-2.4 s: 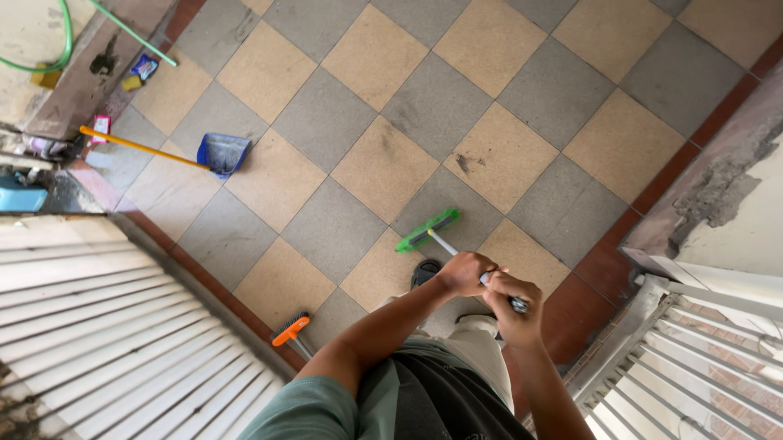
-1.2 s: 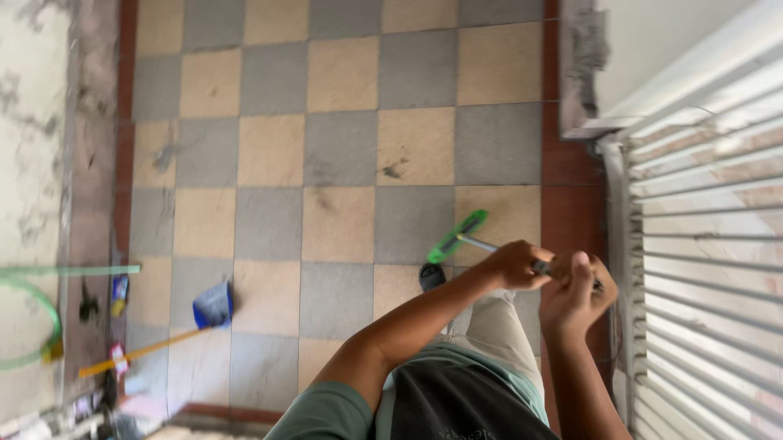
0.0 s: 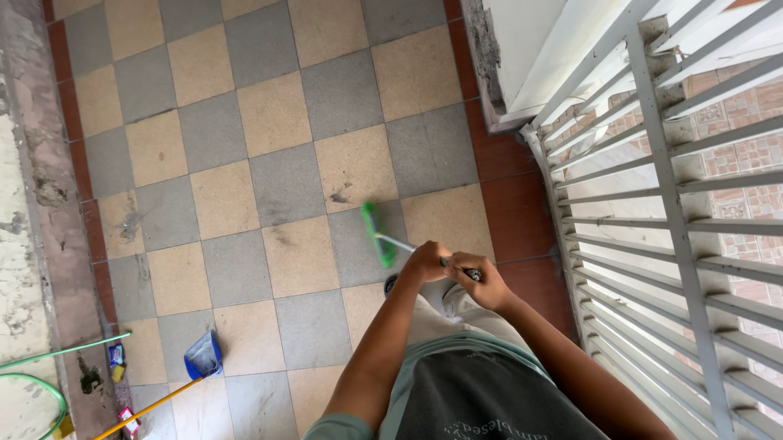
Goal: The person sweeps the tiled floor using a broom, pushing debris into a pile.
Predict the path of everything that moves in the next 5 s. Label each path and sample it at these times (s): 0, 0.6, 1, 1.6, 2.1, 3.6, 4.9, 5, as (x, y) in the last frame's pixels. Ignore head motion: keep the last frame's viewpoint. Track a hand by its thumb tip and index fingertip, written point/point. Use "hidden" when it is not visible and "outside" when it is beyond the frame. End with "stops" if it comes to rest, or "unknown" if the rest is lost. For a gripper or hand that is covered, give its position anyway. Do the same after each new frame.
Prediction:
green broom with silver handle: (394, 242) (460, 215) (444, 182) (270, 173) (226, 194) (217, 211) (305, 68) (291, 79)
left hand: (452, 269)/(445, 268) (557, 238)/(536, 242) (493, 209)/(477, 219) (338, 184)/(332, 198) (307, 203)/(306, 217) (303, 219)/(305, 221) (373, 83)/(372, 82) (365, 90)/(361, 90)
right hand: (451, 272)/(452, 278) (562, 231)/(567, 261) (434, 223)/(440, 231) (297, 193)/(299, 198) (273, 209)/(281, 212) (291, 208)/(302, 216) (326, 50)/(339, 38) (324, 56)/(335, 43)

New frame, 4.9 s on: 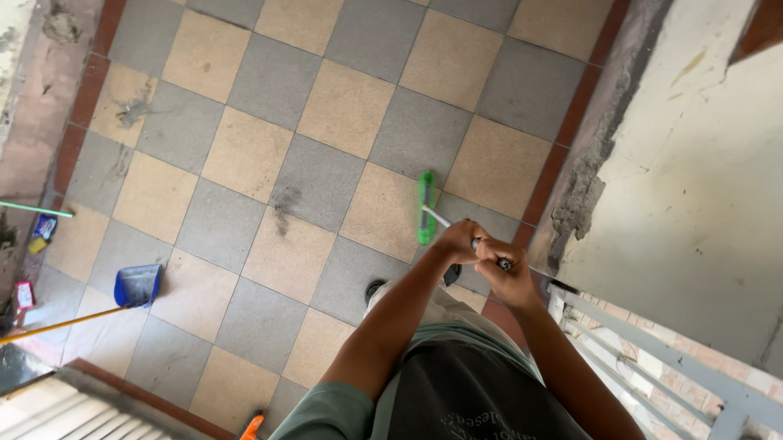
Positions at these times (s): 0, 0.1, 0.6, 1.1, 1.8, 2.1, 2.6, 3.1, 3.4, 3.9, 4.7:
green broom with silver handle: (437, 218) (416, 216) (389, 210) (464, 213) (430, 192) (363, 197) (512, 208) (463, 204) (414, 210) (354, 193) (443, 86)
left hand: (484, 256)/(483, 251) (471, 253)/(468, 249) (447, 246)/(448, 238) (553, 262)/(536, 260) (489, 225)/(481, 235) (431, 230)/(421, 234) (577, 247)/(569, 245) (504, 246)/(501, 239) (466, 239)/(462, 241) (428, 234)/(431, 229) (480, 140)/(474, 146)
right hand: (480, 264)/(501, 269) (473, 266)/(493, 267) (461, 255)/(482, 259) (599, 244)/(589, 261) (501, 246)/(517, 255) (450, 250)/(444, 250) (602, 242)/(600, 260) (501, 261)/(520, 266) (471, 259)/(490, 262) (469, 233)/(464, 244) (439, 108)/(454, 116)

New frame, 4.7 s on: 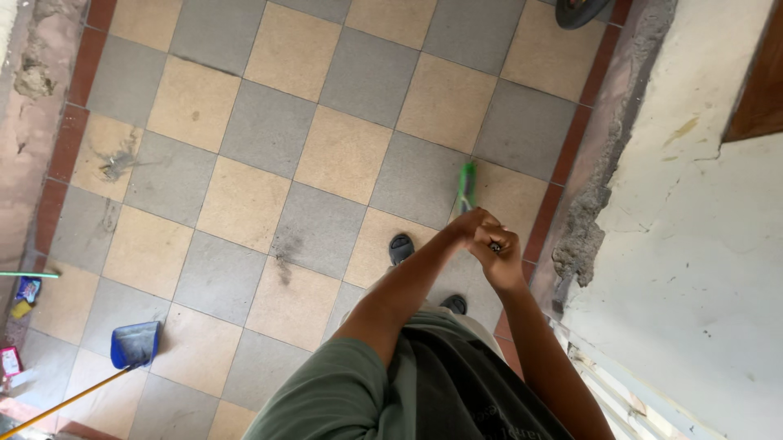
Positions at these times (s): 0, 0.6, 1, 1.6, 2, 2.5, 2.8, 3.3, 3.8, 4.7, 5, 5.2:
green broom with silver handle: (466, 203) (342, 200) (361, 184) (583, 185) (550, 167) (454, 171) (370, 205) (448, 178) (623, 146) (582, 46) (516, 31) (482, 51)
left hand: (499, 242)/(493, 244) (406, 231)/(408, 226) (443, 211)/(442, 204) (603, 230)/(584, 236) (564, 207)/(555, 214) (490, 206)/(478, 220) (432, 228)/(432, 227) (518, 214)/(511, 212) (677, 197)/(665, 196) (596, 95)/(595, 95) (547, 75)/(541, 79) (518, 98)/(518, 96)
right hand: (473, 246)/(490, 256) (414, 236)/(426, 243) (475, 212)/(481, 202) (597, 215)/(597, 232) (555, 212)/(571, 222) (491, 230)/(512, 230) (469, 218)/(474, 227) (575, 204)/(591, 222) (757, 196)/(781, 221) (624, 56)/(653, 54) (578, 42)/(601, 41) (570, 54)/(589, 53)

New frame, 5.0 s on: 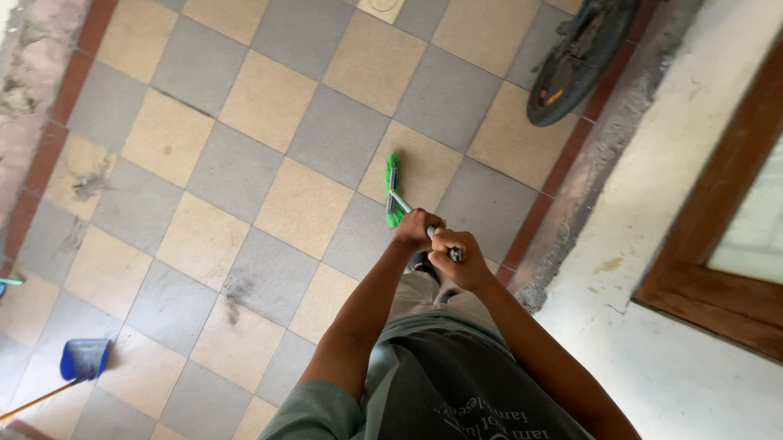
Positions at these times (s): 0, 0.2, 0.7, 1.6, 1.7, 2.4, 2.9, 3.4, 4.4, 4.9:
green broom with silver handle: (403, 203) (374, 210) (433, 216) (450, 203) (404, 210) (515, 198) (555, 180) (452, 174) (304, 238) (409, 202)
left hand: (444, 231)/(440, 232) (421, 240)/(422, 237) (503, 250)/(494, 251) (494, 245)/(488, 246) (452, 245)/(452, 246) (571, 244)/(566, 235) (543, 209)/(543, 207) (469, 205)/(452, 210) (394, 237)/(381, 229) (502, 207)/(500, 211)
right hand: (432, 254)/(453, 257) (430, 256)/(447, 259) (534, 258)/(528, 262) (519, 264)/(536, 269) (490, 257)/(504, 264) (615, 231)/(612, 253) (525, 216)/(542, 223) (439, 238)/(455, 237) (419, 226)/(424, 238) (487, 227)/(508, 241)

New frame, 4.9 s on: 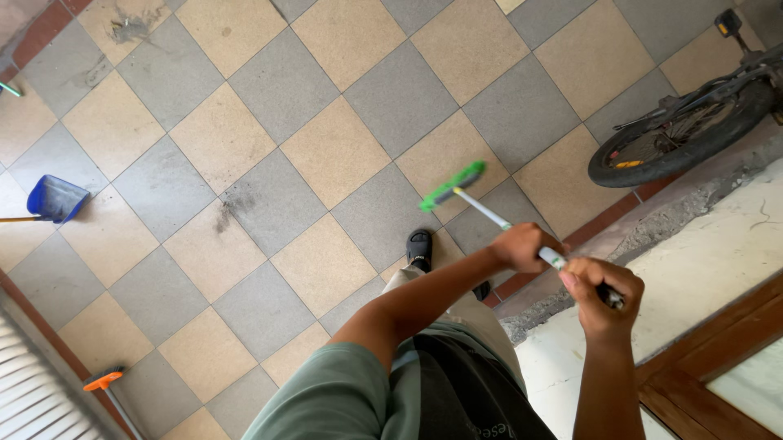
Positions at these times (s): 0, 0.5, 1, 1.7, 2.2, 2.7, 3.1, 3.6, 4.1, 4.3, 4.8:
green broom with silver handle: (482, 209) (487, 206) (376, 172) (524, 202) (614, 174) (558, 147) (471, 170) (645, 137) (611, 101) (561, 83) (457, 87)
left hand: (561, 253)/(556, 256) (537, 247)/(521, 253) (433, 227)/(425, 229) (588, 267)/(591, 260) (614, 225)/(608, 223) (569, 189)/(547, 201) (525, 209)/(513, 212) (687, 184)/(654, 189) (601, 148)/(587, 152) (561, 134)/(543, 141) (495, 134)/(487, 137)
right hand: (573, 278)/(586, 300) (523, 262)/(544, 279) (434, 257)/(441, 264) (637, 271)/(626, 293) (618, 211)/(625, 230) (597, 208)/(624, 211) (583, 210)/(576, 217) (772, 178)/(764, 203) (604, 159)/(627, 163) (575, 147)/(598, 144) (517, 117)/(538, 112)

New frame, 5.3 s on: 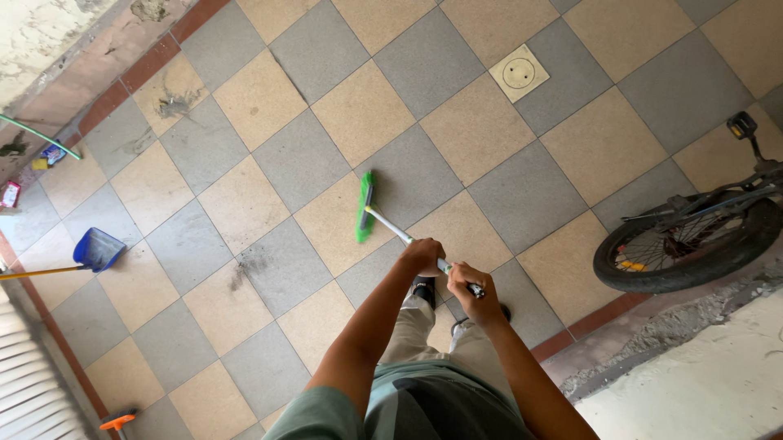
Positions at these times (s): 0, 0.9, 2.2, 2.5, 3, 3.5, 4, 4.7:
green broom with silver handle: (389, 226) (478, 221) (316, 261) (348, 286) (296, 271) (331, 289) (357, 295) (258, 243)
left hand: (440, 271)/(436, 267) (522, 247)/(511, 256) (401, 273)/(389, 281) (409, 283)/(400, 295) (371, 304)/(365, 286) (387, 285)/(382, 276) (400, 289)/(396, 281) (333, 251)/(332, 244)
right hand: (452, 284)/(467, 291) (473, 263)/(489, 275) (400, 299)/(415, 314) (367, 348)/(393, 344) (363, 344)/(379, 341) (372, 306)/(399, 313) (383, 317)/(402, 317) (315, 297)/(325, 293)

